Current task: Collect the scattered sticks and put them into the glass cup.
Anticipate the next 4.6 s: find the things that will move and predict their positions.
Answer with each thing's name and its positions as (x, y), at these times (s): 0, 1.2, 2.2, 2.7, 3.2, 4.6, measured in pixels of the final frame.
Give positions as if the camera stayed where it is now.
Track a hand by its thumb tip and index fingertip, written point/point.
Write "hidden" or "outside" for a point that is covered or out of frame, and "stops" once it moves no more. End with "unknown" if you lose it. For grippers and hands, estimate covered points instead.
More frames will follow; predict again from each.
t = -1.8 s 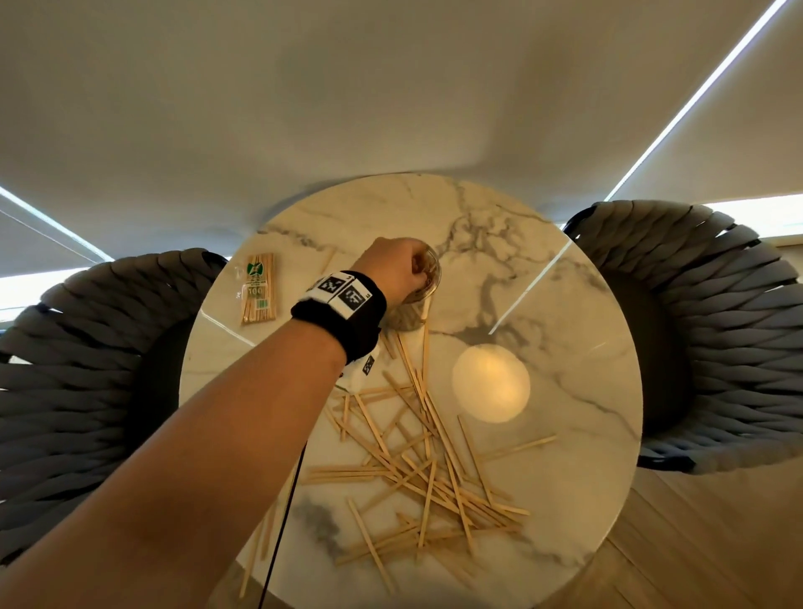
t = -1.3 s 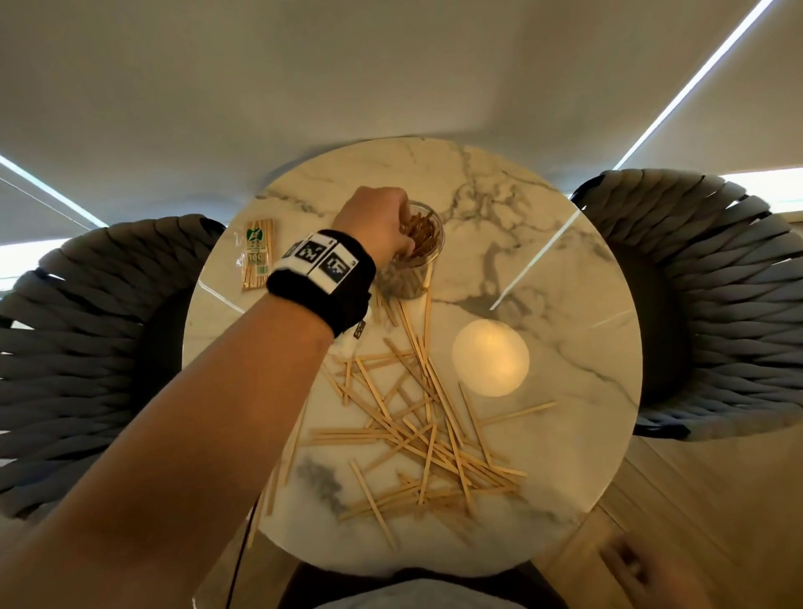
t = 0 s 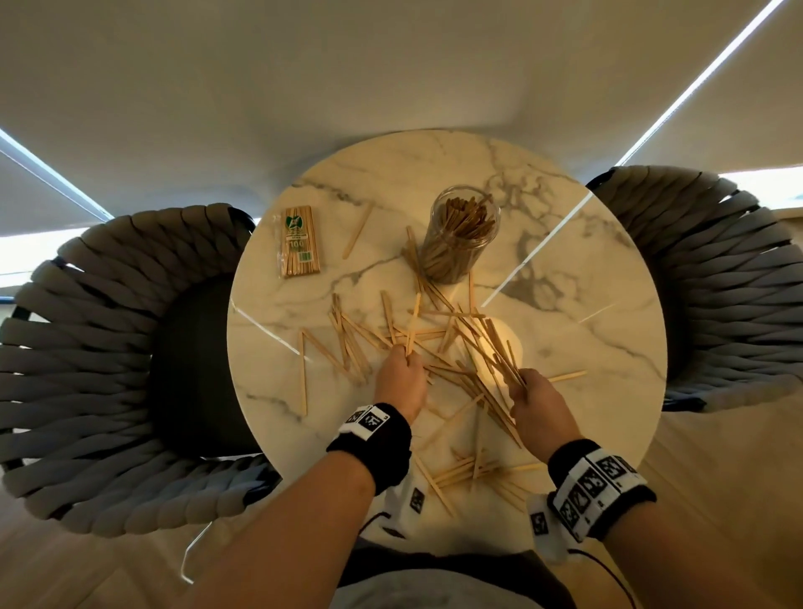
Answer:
bundle of wooden sticks: (496, 362) (438, 334) (472, 366) (467, 373) (453, 331) (503, 318)
left hand: (415, 350)/(415, 359) (446, 324)/(453, 350) (506, 370)/(481, 392) (493, 321)/(493, 354) (421, 279)/(443, 289) (496, 281)/(502, 295)
right hand: (518, 388)/(508, 389) (456, 368)/(453, 363) (485, 297)/(463, 313) (502, 292)/(468, 299) (484, 332)/(466, 367) (515, 331)/(506, 356)

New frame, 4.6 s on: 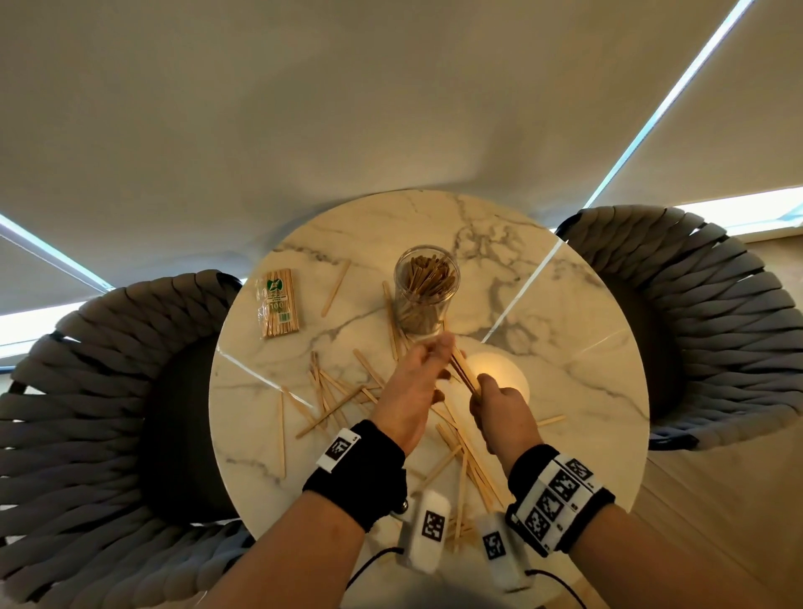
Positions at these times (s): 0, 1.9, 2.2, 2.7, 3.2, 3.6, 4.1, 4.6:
bundle of wooden sticks: hidden (386, 400) (336, 397) (357, 385) (361, 372) (363, 380) (365, 384) (367, 393)

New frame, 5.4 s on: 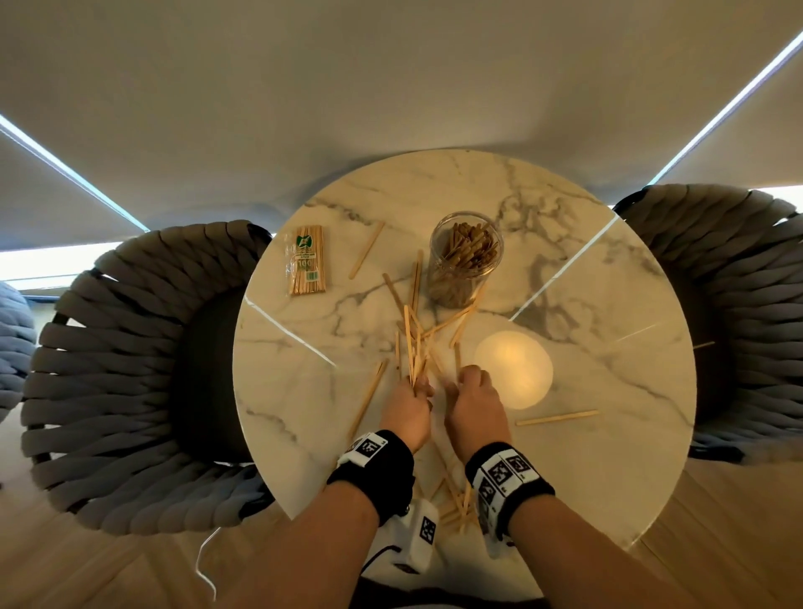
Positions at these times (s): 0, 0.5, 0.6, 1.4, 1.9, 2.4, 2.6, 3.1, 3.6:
bundle of wooden sticks: (413, 364) (405, 354) (417, 355) (411, 361) (421, 354) (448, 383) (449, 400) (454, 377) (432, 359)
left hand: (422, 373)/(434, 395) (424, 352)/(424, 378) (430, 351)/(436, 377) (416, 372)/(423, 393) (427, 365)/(448, 381) (471, 393)/(451, 412) (482, 403)/(466, 425) (474, 354)/(473, 388) (409, 317)/(428, 332)
right hand: (453, 388)/(459, 383) (450, 382)/(450, 373) (425, 386)/(423, 383) (486, 423)/(493, 388) (453, 373)/(458, 369) (496, 295)/(482, 295) (441, 344)/(433, 377) (464, 314)/(437, 343) (459, 353)/(447, 391)

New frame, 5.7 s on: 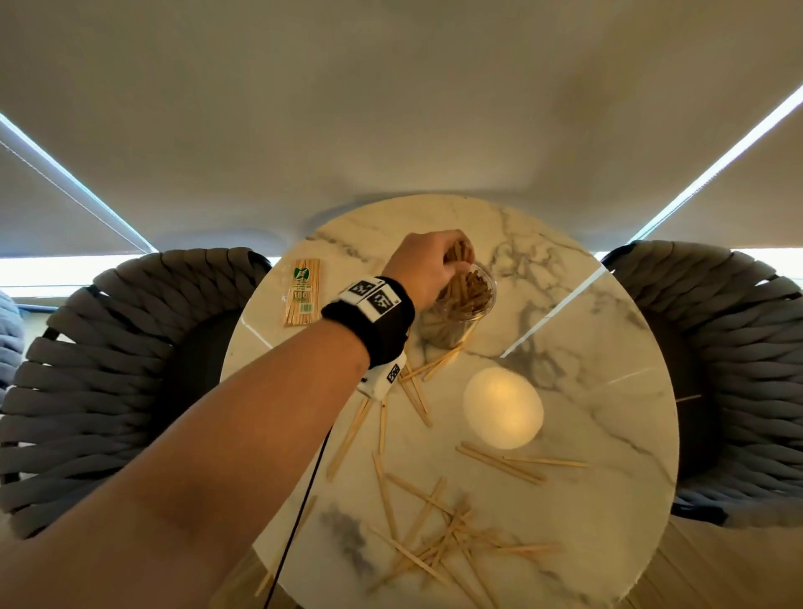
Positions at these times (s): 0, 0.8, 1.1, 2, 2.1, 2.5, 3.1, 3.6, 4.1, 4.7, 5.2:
bundle of wooden sticks: (439, 534) (439, 534) (439, 534) (461, 504) (484, 491) (427, 440) (402, 381) (399, 372) (399, 411) (354, 409) (397, 401)

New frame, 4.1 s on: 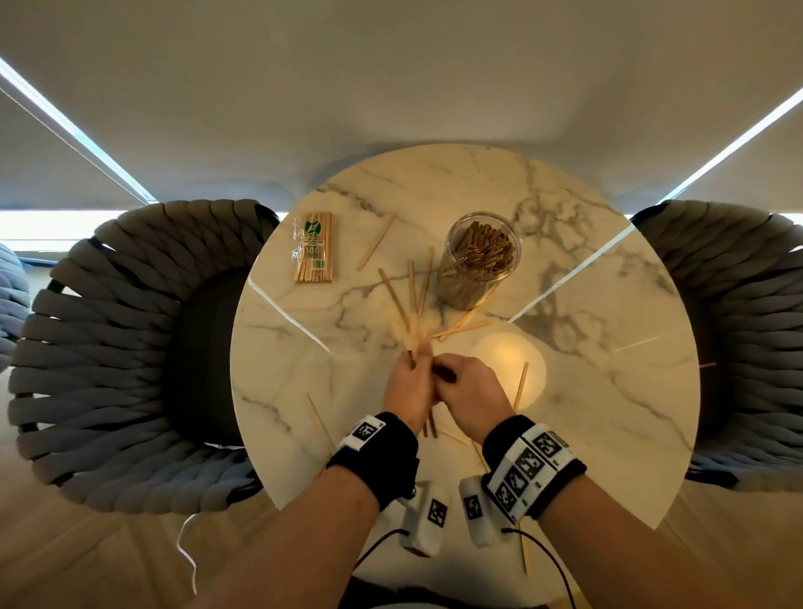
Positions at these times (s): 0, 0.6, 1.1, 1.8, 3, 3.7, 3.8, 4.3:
bundle of wooden sticks: (418, 370) (371, 368) (416, 361) (453, 424) (432, 424) (432, 400) (422, 370) (467, 376)
left hand: (422, 337)/(432, 360) (378, 342)/(385, 367) (417, 357)/(438, 367) (492, 431)/(474, 446) (442, 369)/(454, 397) (434, 320)/(446, 375) (392, 288)/(410, 335) (452, 308)/(471, 325)
right hand: (429, 377)/(418, 375) (475, 366)/(469, 360) (428, 359)/(431, 367) (458, 369)/(441, 398) (444, 419)/(435, 410) (506, 355)/(463, 374) (491, 380)/(454, 413) (478, 369)/(460, 412)

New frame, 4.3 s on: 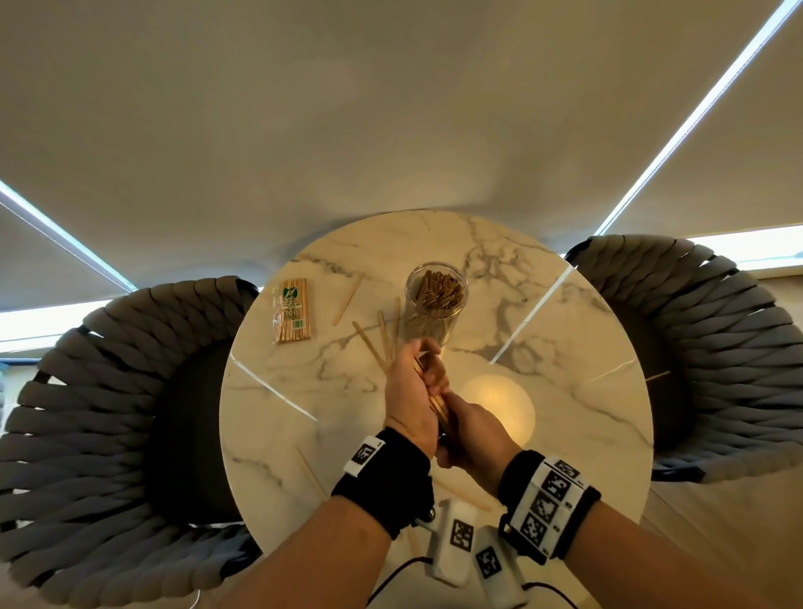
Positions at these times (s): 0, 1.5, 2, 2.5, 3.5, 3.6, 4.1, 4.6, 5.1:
small bunch of wooden sticks: hidden (374, 507) (374, 507) (374, 507) (319, 483) (320, 481) (322, 452) (389, 407) (368, 392)
few wooden sticks: hidden (452, 490) (452, 490) (452, 490) (406, 468) (422, 459) (425, 452) (418, 473) (426, 376)

